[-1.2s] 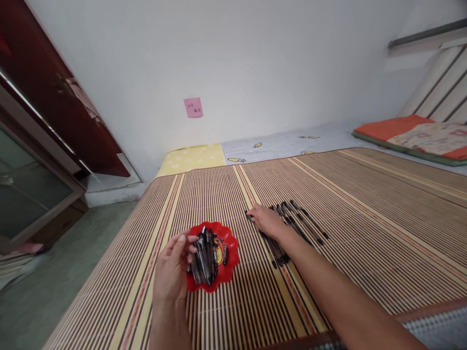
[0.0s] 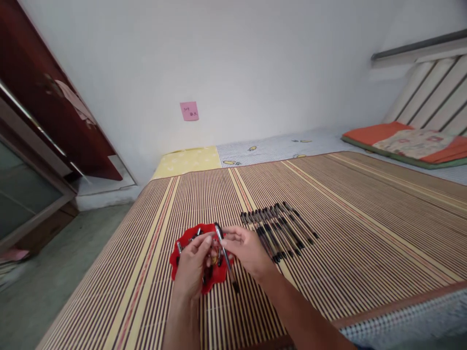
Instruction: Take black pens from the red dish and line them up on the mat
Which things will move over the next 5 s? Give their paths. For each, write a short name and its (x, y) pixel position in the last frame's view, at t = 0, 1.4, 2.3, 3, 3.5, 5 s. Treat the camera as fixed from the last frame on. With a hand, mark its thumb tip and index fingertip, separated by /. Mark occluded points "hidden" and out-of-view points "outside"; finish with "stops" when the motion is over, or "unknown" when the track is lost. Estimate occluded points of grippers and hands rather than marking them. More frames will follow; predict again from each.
black gel pen: (228, 262) (263, 245) stops
clear and black pen cap: (218, 230) (197, 234) (207, 236) (233, 239) (244, 240) (240, 219)
left hand: (213, 236)/(215, 234) (199, 236)/(195, 235) (208, 235)/(205, 235) (234, 244)/(233, 232) (238, 243)/(235, 233) (183, 236)/(184, 233)
right hand: (220, 242)/(220, 232) (261, 235)/(263, 234) (270, 233)/(269, 234) (239, 252)/(235, 245) (246, 246)/(246, 244) (244, 212)/(243, 213)

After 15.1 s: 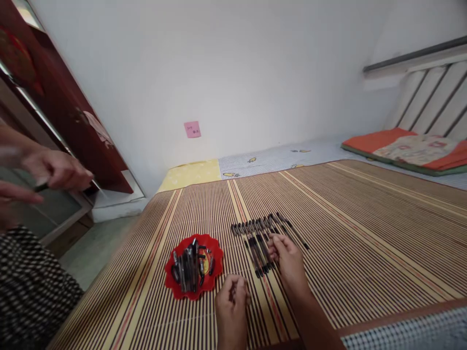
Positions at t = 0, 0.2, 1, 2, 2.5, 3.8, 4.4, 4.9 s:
black gel pen: hidden hidden hidden (196, 268) (204, 276) (212, 298) (213, 313) (211, 303)
clear and black pen cap: hidden hidden hidden (194, 243) (197, 248) (197, 259) (174, 258) (180, 263)
left hand: (243, 278)/(248, 292) (234, 274)/(242, 289) (232, 285)/(241, 302) (196, 253)/(193, 263) (205, 268)/(204, 274) (200, 256)/(202, 257) (173, 257)/(175, 251) (183, 264)/(187, 257)
right hand: (272, 236)/(269, 236) (259, 239)/(256, 247) (228, 273)/(220, 291) (219, 275)/(217, 286) (206, 294)/(206, 291) (207, 291)/(204, 309) (205, 307)/(202, 324) (210, 295)/(194, 317)

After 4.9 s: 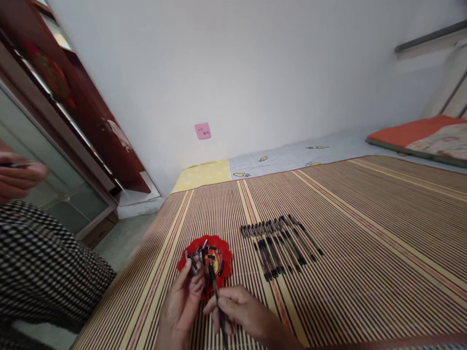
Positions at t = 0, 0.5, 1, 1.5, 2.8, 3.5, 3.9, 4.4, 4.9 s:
black gel pen: (218, 303) (228, 282) (233, 275) (232, 277) (224, 302) (227, 304) (227, 303) (229, 301) (229, 285)
clear and black pen cap: (190, 262) (197, 265) (200, 266) (204, 268) (206, 270) (206, 270) (209, 271) stops
left hand: (193, 263)/(196, 257) (198, 265)/(202, 260) (200, 265)/(206, 262) (206, 267)/(210, 263) (214, 267)/(217, 272) (214, 267)/(217, 272) (214, 266)/(222, 272) (219, 265)/(224, 270) (219, 266)/(225, 267)
right hand: (217, 296)/(203, 315) (229, 275)/(219, 283) (231, 271)/(225, 277) (228, 275)/(228, 281) (215, 303)/(222, 308) (218, 300)/(226, 302) (220, 293)/(223, 306) (223, 289)/(224, 302) (224, 284)/(230, 290)

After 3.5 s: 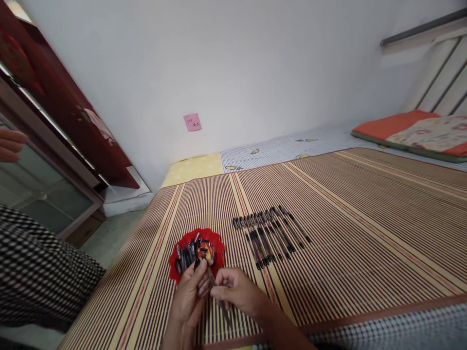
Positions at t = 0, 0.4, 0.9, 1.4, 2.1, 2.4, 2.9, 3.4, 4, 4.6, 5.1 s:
black gel pen: (219, 297) (218, 296) (221, 293) (221, 278) (217, 262) (206, 258) (207, 258) (207, 258) hidden hidden hidden
clear and black pen cap: (198, 264) (201, 265) (204, 264) (202, 262) (165, 266) hidden hidden hidden hidden hidden hidden
black gel pen: hidden hidden hidden hidden hidden hidden (194, 258) (210, 270) (217, 270) (219, 271) (245, 247)
clear and black pen cap: hidden hidden hidden hidden hidden hidden hidden (200, 248) (206, 243) (187, 246) (207, 251)
left hand: (206, 260)/(210, 265) (206, 260)/(214, 265) (211, 259)/(217, 263) (212, 260)/(217, 260) (175, 260)/(175, 264) (187, 261)/(183, 255) (197, 263)/(194, 269) (211, 268)/(208, 271) (204, 241)/(205, 244) (184, 243)/(184, 246) (206, 244)/(202, 246)
right hand: (210, 292)/(218, 294) (213, 286)/(215, 298) (215, 281)/(217, 294) (216, 276)/(223, 282) (214, 264)/(212, 255) (218, 257)/(216, 241) (225, 254)/(221, 251) (214, 273)/(211, 274) (219, 283)/(217, 282) (221, 283)/(225, 284) (251, 262)/(247, 255)

